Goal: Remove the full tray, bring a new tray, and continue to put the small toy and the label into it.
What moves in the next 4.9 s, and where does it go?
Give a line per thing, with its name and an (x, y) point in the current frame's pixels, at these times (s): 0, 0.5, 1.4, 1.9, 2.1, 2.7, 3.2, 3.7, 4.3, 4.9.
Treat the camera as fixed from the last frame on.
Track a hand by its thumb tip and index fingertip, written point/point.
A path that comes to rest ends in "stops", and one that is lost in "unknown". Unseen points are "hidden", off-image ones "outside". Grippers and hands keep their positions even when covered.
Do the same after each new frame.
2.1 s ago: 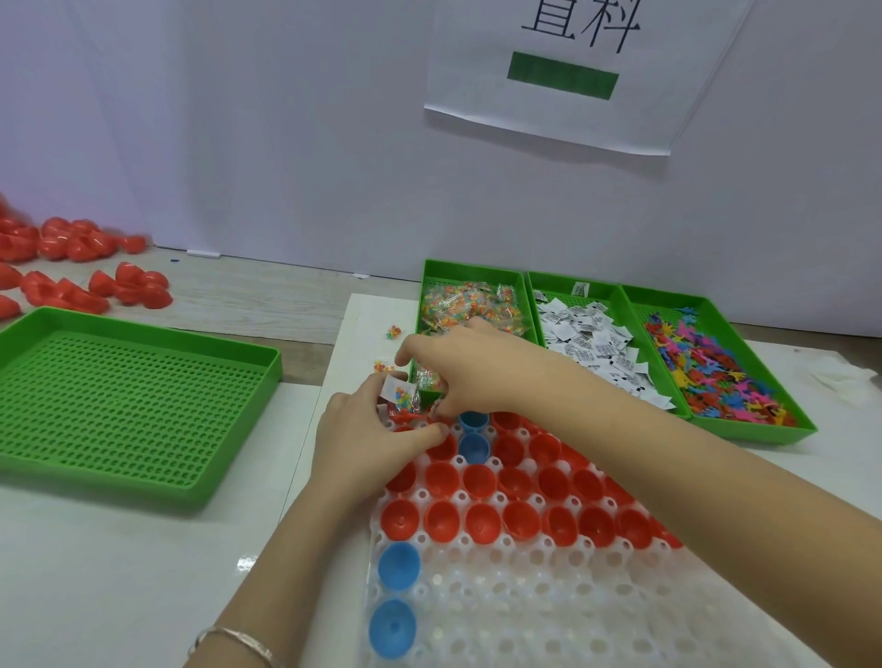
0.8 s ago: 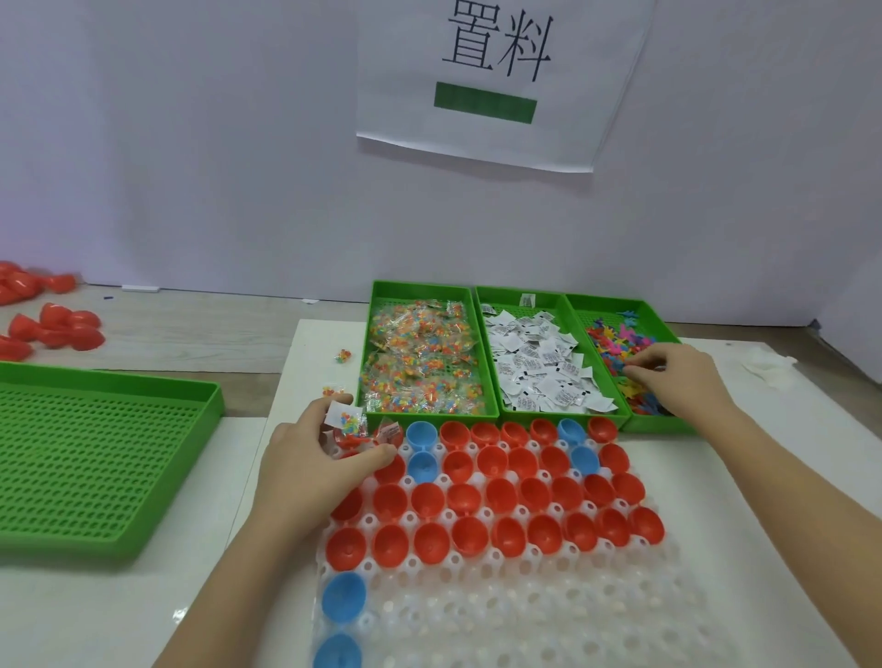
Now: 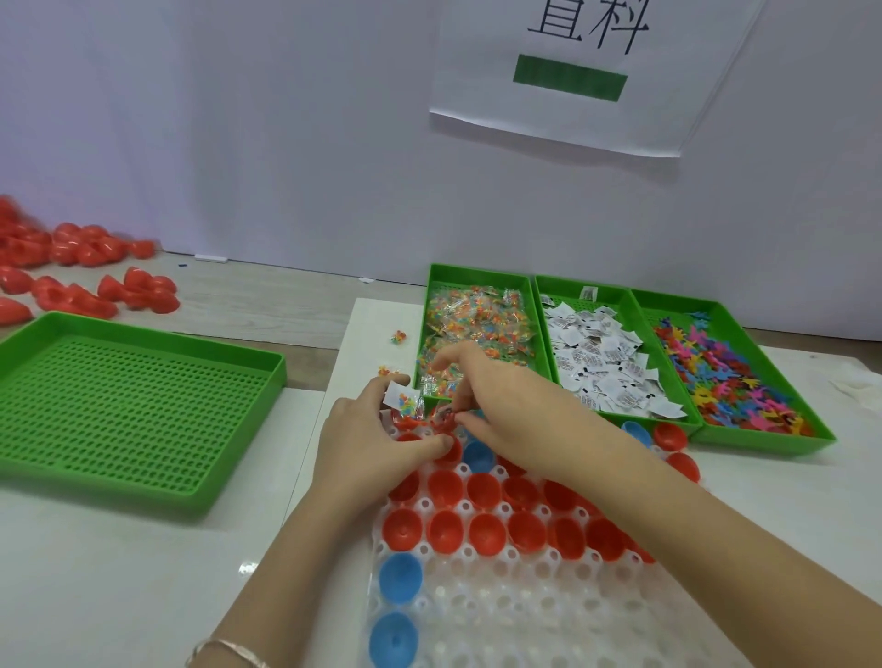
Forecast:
clear packet of colorful beads: hidden hidden (487, 383) (519, 351) (485, 415) (475, 420) stops
white printed paper label: hidden hidden hidden hidden hidden hidden hidden (594, 383) (545, 372) (475, 416)
left hand: (452, 439)/(415, 375) (452, 447)/(417, 377) (419, 404)/(407, 366) (382, 384)/(394, 381) (385, 386)/(396, 381) (492, 446)/(397, 341) (487, 450)/(396, 345) (452, 396)/(375, 336) (368, 369)/(382, 364) (365, 367)/(381, 366)
right hand: (455, 408)/(429, 361) (463, 396)/(407, 339) (479, 381)/(486, 375) (532, 347)/(537, 342) (502, 402)/(477, 397) (483, 417)/(462, 415) (476, 419)/(464, 421) (589, 393)/(592, 380) (542, 370)/(542, 346) (473, 416)/(459, 396)

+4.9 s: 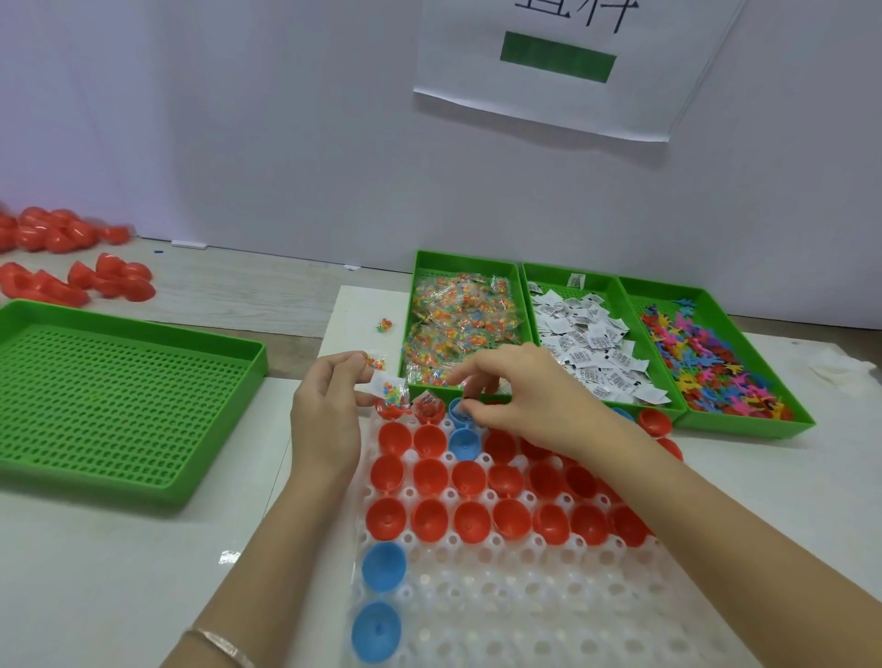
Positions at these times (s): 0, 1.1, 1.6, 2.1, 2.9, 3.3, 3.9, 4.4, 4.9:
small yellow plastic toy: hidden hidden hidden (701, 348) (471, 401) (461, 410) stops
left hand: (349, 355)/(365, 354) (360, 362)/(373, 357) (360, 363)/(374, 357) (366, 369)/(374, 360) stops
right hand: (459, 404)/(445, 384) (460, 403)/(450, 369) (677, 384)/(684, 375) (710, 361)/(713, 358) (483, 401)/(484, 397) (463, 396)/(456, 396) (522, 362)/(513, 358) (573, 345)/(568, 337) (558, 359)/(565, 368)

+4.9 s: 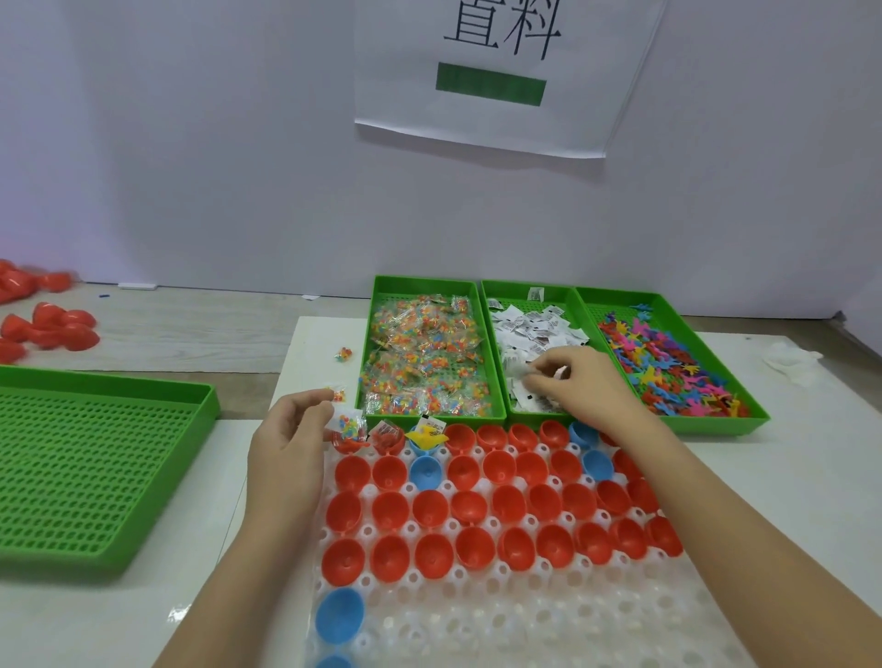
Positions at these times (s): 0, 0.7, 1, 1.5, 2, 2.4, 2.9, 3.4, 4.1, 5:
white paper label: (518, 369) (570, 362) (545, 360) (538, 350) (459, 431) stops
clear packet of colorful beads: hidden hidden hidden hidden hidden hidden hidden (442, 360) (450, 364) (459, 431)
right hand: (519, 374)/(526, 383) (564, 362)/(565, 365) (537, 363)/(539, 364) (533, 355)/(536, 351) (464, 429)/(460, 422) (455, 423)/(461, 425) (451, 346)/(439, 341) (440, 341)/(448, 350) (453, 357)/(450, 352) (464, 426)/(456, 418)

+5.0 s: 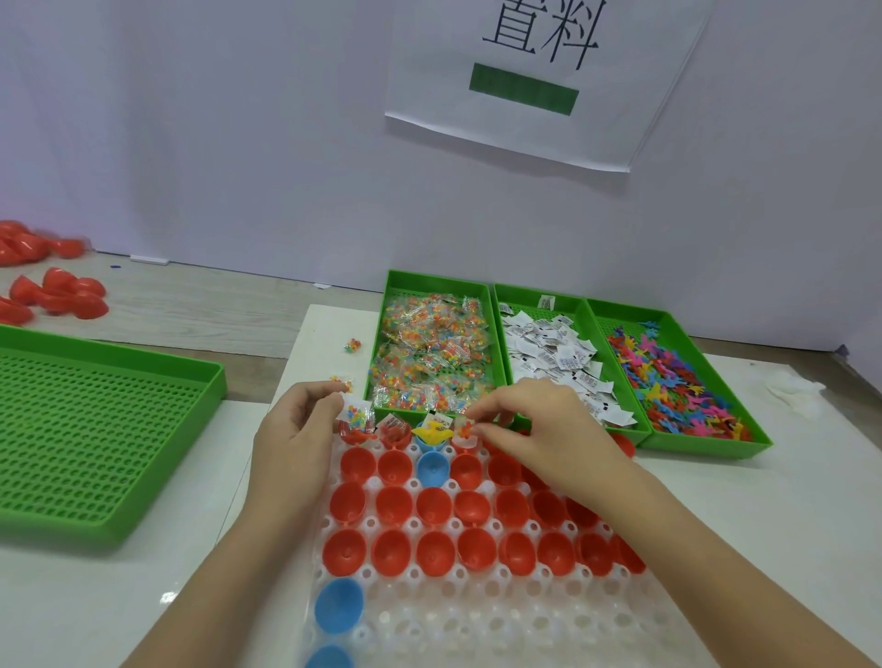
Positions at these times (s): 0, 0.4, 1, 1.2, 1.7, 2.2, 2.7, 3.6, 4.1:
small orange plastic toy: hidden hidden hidden hidden hidden hidden (641, 400) (469, 433) (464, 434)
right hand: (472, 426)/(464, 418) (473, 420)/(459, 422) (467, 423)/(464, 423) (459, 425)/(464, 425) (616, 357)/(612, 345) (644, 393)/(644, 398) (639, 400)/(637, 401) (480, 425)/(477, 414) (459, 420)/(457, 414)

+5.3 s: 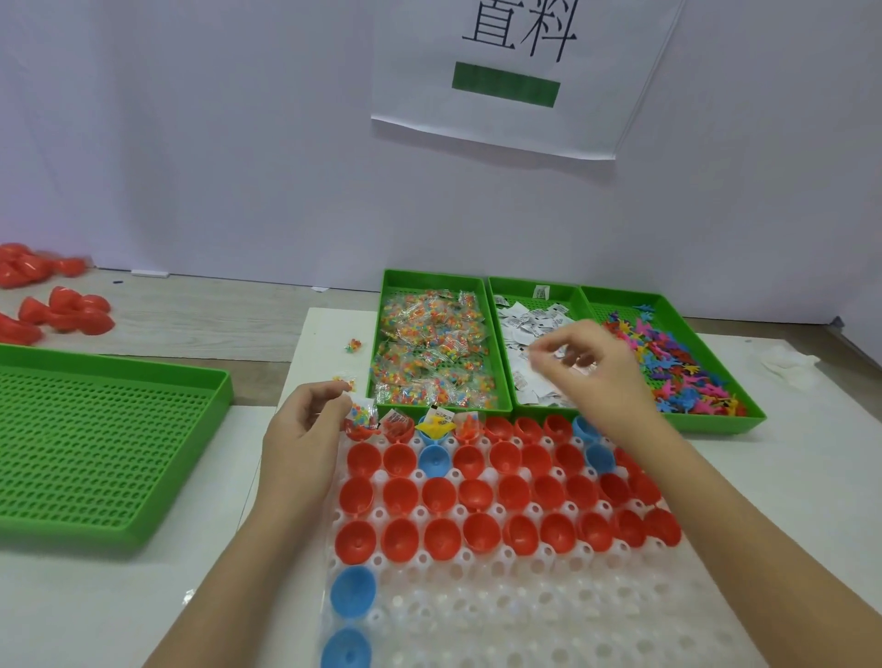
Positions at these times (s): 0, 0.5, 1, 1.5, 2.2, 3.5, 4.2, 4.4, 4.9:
white paper label: hidden (535, 386) (547, 368) (504, 423) (502, 422) (502, 425) (496, 420) stops
clear packet of colorful beads: hidden hidden hidden hidden hidden hidden (433, 392) (467, 350) (512, 408)
right hand: (527, 354)/(528, 350) (532, 388)/(535, 383) (551, 365)/(558, 361) (506, 418)/(509, 420) (496, 418)/(507, 421) (511, 447)/(515, 451) (423, 383)/(427, 384) (465, 338)/(470, 338) (510, 407)/(500, 403)

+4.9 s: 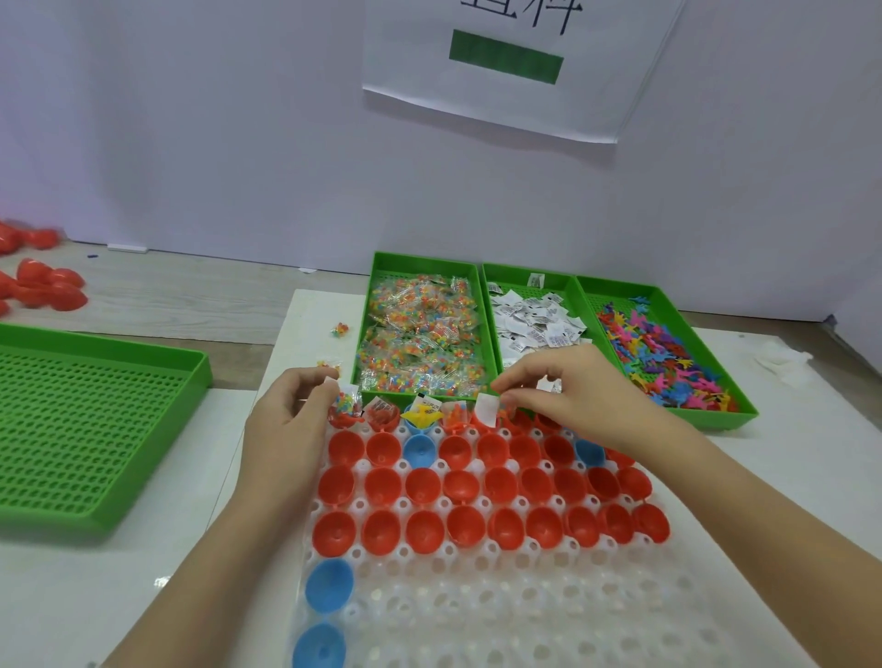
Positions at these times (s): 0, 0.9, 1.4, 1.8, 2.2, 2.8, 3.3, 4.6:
clear packet of colorful beads: (502, 398) (486, 411) (483, 417) (483, 418) (484, 414) (485, 417) (481, 417) (488, 417)
right hand: (499, 397)/(489, 392) (491, 401)/(481, 394) (490, 409)/(478, 414) (487, 413)/(474, 422) (486, 412)/(485, 393) (486, 424)/(486, 423) (473, 423)/(477, 416) (634, 381)/(644, 387)

